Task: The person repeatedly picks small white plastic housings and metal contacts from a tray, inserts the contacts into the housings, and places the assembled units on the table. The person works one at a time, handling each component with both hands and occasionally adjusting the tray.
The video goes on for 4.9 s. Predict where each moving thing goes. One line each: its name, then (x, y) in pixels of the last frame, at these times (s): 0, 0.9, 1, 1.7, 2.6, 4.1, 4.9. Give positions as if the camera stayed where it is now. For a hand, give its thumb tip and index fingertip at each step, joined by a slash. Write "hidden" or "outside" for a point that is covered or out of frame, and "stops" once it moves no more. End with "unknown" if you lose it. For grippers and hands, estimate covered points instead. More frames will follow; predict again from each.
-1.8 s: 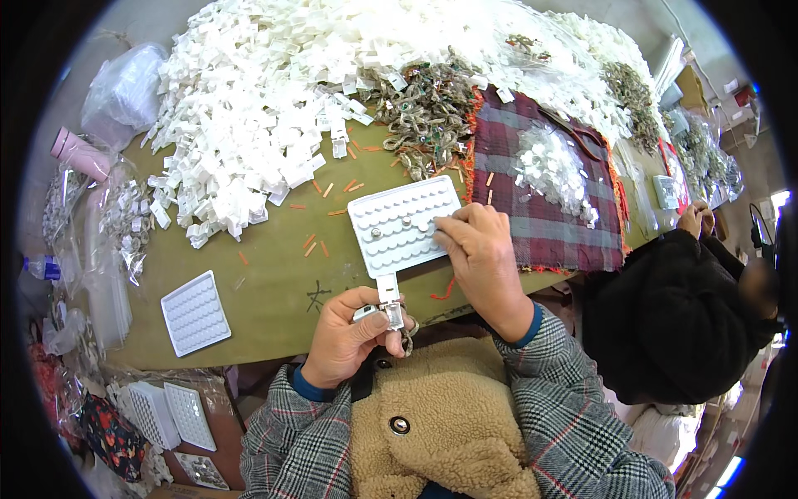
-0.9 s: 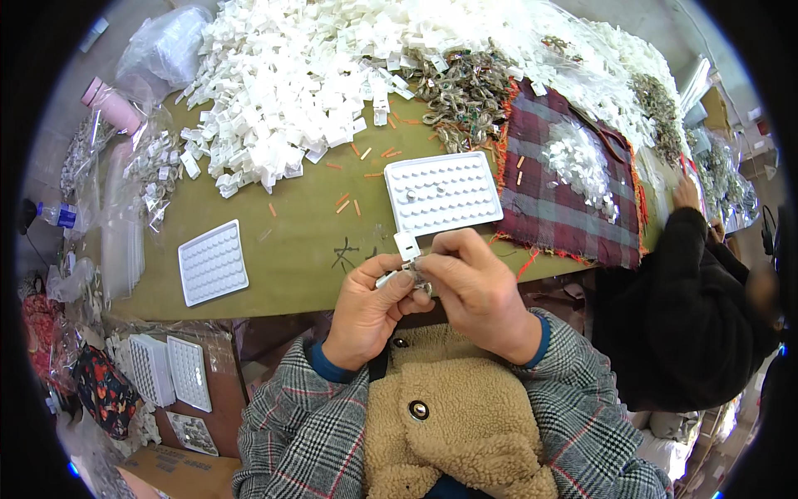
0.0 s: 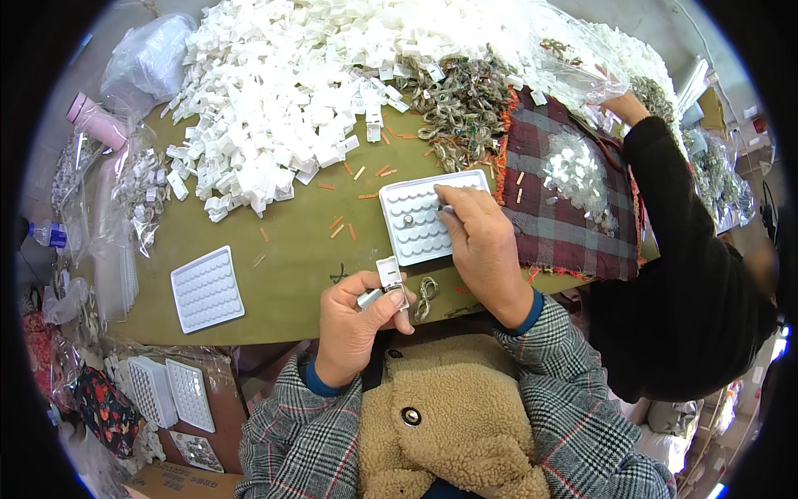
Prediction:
white hinged plastic housing: (391, 279) (395, 272) (395, 272) (391, 279) (392, 296) (443, 286) (414, 311)
closed white housing with wire: (369, 299) hidden hidden hidden hidden hidden (384, 317)
left hand: (396, 291)/(402, 281) (383, 283)/(402, 271) (383, 283)/(403, 272) (383, 293)/(399, 282) (377, 277)/(403, 276) (429, 275)/(443, 269) (402, 313)/(422, 295)
right hand: (448, 214)/(443, 191) (442, 239)/(436, 225) (439, 246)/(434, 233) (409, 309)/(400, 296) (420, 323)/(420, 300) (551, 200)/(556, 195) (435, 314)/(438, 308)

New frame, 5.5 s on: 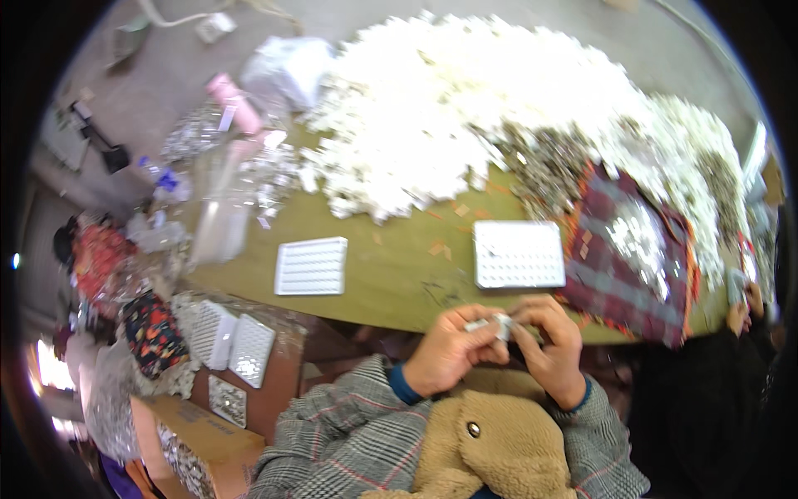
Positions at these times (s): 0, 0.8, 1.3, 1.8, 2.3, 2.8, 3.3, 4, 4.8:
white hinged plastic housing: (501, 327) (261, 124) hidden hidden hidden hidden hidden hidden hidden
closed white housing with wire: (476, 326) (247, 138) hidden hidden hidden hidden hidden hidden hidden
white hinged plastic housing: hidden hidden hidden hidden hidden (519, 346) (491, 312) (494, 287) (522, 331)
small coiled wire bundle: hidden hidden hidden hidden hidden hidden hidden (597, 215) (544, 370)
left hand: (473, 331)/(486, 324) (267, 132)/(260, 120) (371, 220)/(368, 218) (349, 213)/(346, 207) (360, 227)/(358, 226) (519, 350)/(516, 330) (484, 319)/(486, 300) (496, 294)/(501, 280) (509, 333)/(537, 328)
right hand: (506, 321)/(511, 312) (542, 353)/(544, 346) (528, 350)/(529, 342) (529, 356)/(530, 349) (524, 354)/(526, 346) (526, 330)/(525, 333) (543, 247)/(549, 248) (602, 209)/(600, 213) (551, 374)/(555, 361)

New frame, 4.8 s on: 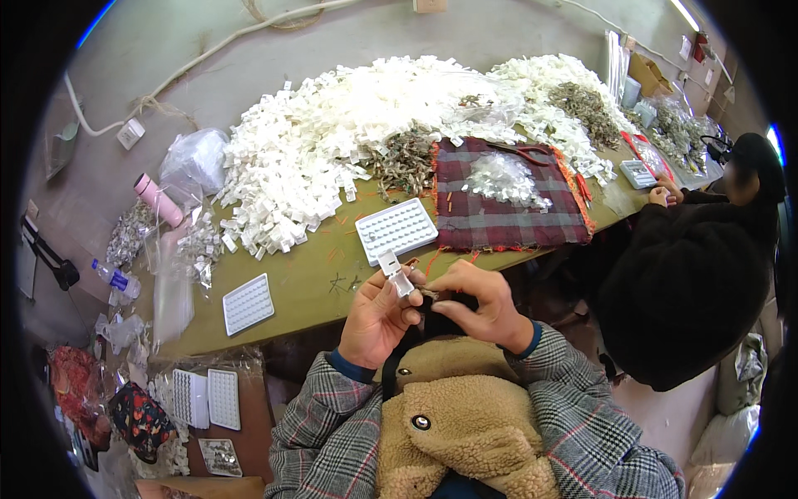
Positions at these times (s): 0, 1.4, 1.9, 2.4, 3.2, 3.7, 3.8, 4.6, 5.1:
white hinged plastic housing: (397, 274) (429, 280) (411, 261) (396, 285) (381, 276) (361, 237) (360, 240) (378, 263) (407, 289)
small coiled wire bundle: (428, 292) (462, 301) (435, 289) (418, 298) (395, 285) hidden hidden hidden hidden
left hand: (385, 280)/(409, 268) (432, 281)/(434, 263) (423, 278)/(419, 265) (407, 302)/(404, 285) (382, 285)/(389, 279) (370, 247)/(373, 234) (367, 247)/(367, 235) (377, 267)/(389, 257) (403, 306)/(406, 300)
right hand: (436, 293)/(431, 280) (439, 276)/(438, 282) (433, 268)/(433, 266) (420, 290)/(418, 286) (395, 286)/(397, 284) (393, 256)/(379, 234) (392, 256)/(386, 239) (403, 277)/(406, 279) (411, 290)/(412, 279)

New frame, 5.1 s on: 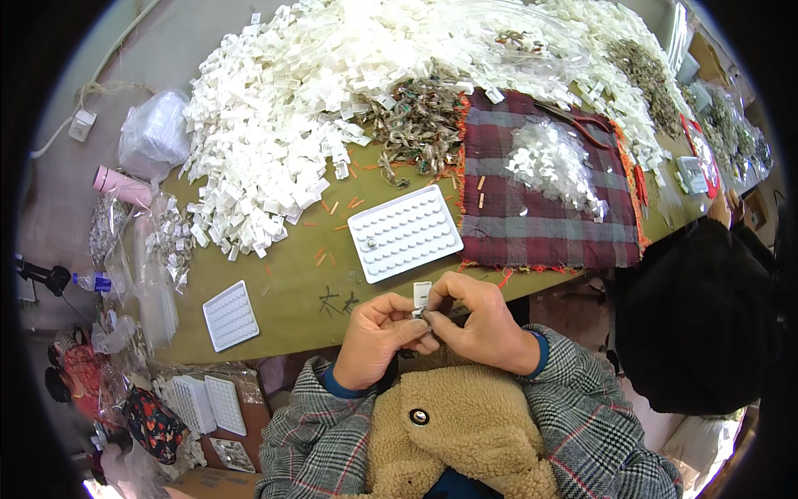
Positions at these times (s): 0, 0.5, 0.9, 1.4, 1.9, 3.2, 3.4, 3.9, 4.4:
white plastic battery tray: (405, 233) (406, 238) (412, 233) (440, 187) (334, 323) (219, 311) stops
white tray full of button cells: hidden hidden hidden (402, 248) (402, 248) (402, 248) (402, 248) (403, 234) (403, 229)
white hinged plastic housing: (421, 301) (368, 277) (385, 275) (341, 268) hidden (349, 282) (347, 276) (393, 302) (369, 282)
small coiled wire bundle: hidden hidden hidden hidden hidden (371, 299) (373, 294) (411, 323) (393, 296)
left hand: (415, 320)/(419, 310) (371, 295)/(371, 281) (391, 286)/(387, 273) (351, 278)/(348, 263) (360, 299)/(389, 279) (338, 292)/(354, 282) (334, 291)/(352, 278) (381, 311)/(397, 299) (372, 290)/(383, 280)
right hand: (427, 304)/(429, 293) (458, 237)/(465, 215) (454, 241)/(460, 214) (487, 210)/(486, 200) (392, 314)/(388, 299) (427, 187)/(425, 184) (422, 177)/(423, 171) (469, 231)/(465, 217) (466, 239)/(468, 229)

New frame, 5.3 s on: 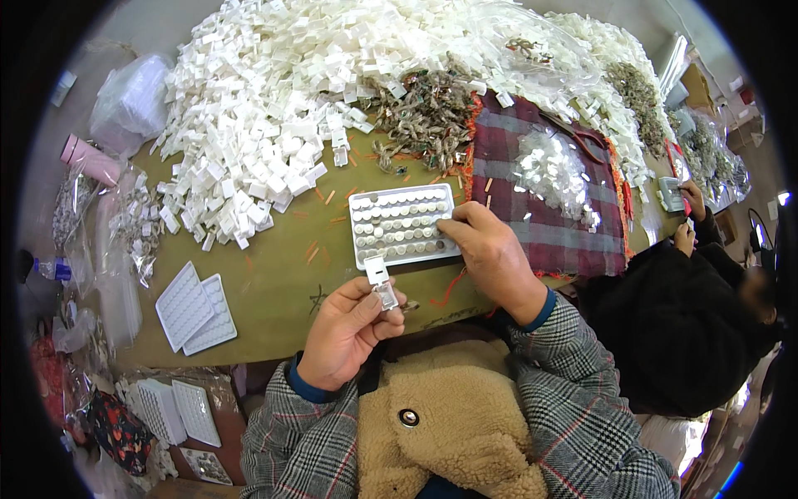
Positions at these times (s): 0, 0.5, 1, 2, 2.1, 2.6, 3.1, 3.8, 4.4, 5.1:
white hinged plastic housing: (382, 283) (395, 290) (391, 290) (392, 290) (394, 291) (382, 302) (387, 311) (397, 313) (413, 297) (395, 324)
small coiled wire bundle: (409, 306) hidden hidden (418, 307) hidden hidden hidden hidden (446, 305) hidden
left hand: (369, 292)/(388, 280) (385, 304)/(400, 294) (383, 305)/(398, 302) (381, 300)/(397, 287) (382, 306)/(396, 291) (375, 316)/(389, 305) (386, 323)/(399, 314) (380, 290)/(396, 298) (401, 288)/(415, 284) (377, 321)/(397, 307)
right hand: (455, 234)/(443, 223) (419, 317)/(404, 301) (408, 318)/(398, 305) (436, 272)/(435, 260) (417, 301)/(416, 291) (395, 331)/(391, 321) (399, 299)/(395, 300) (424, 326)/(426, 311) (513, 219)/(515, 214) (412, 317)/(410, 311)

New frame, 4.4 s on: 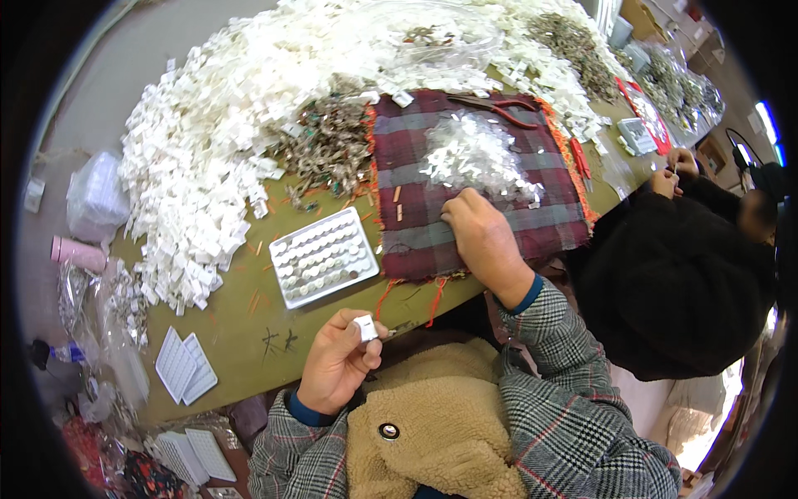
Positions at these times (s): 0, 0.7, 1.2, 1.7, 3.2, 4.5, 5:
white hinged plastic housing: (365, 328) (350, 357) (355, 345) (302, 345) hidden (302, 379) (290, 379)
small coiled wire bundle: (399, 329) hidden hidden (311, 332) (293, 340) (292, 349) (284, 345)
white hinged plastic housing: (258, 203) (258, 203) (258, 203) (273, 216) (297, 378) (290, 376) (282, 373)
left hand: (350, 323)/(366, 314) (332, 358)/(348, 341) (341, 351)/(351, 336) (291, 328)/(307, 331) (335, 369)/(330, 351) (328, 377)/(319, 363) (310, 374)/(305, 352)
right hand: (453, 225)/(452, 220) (365, 348)/(359, 344) (372, 338)/(363, 330) (300, 228)/(305, 221) (349, 321)/(341, 307) (348, 379)/(325, 368) (349, 364)/(340, 354)

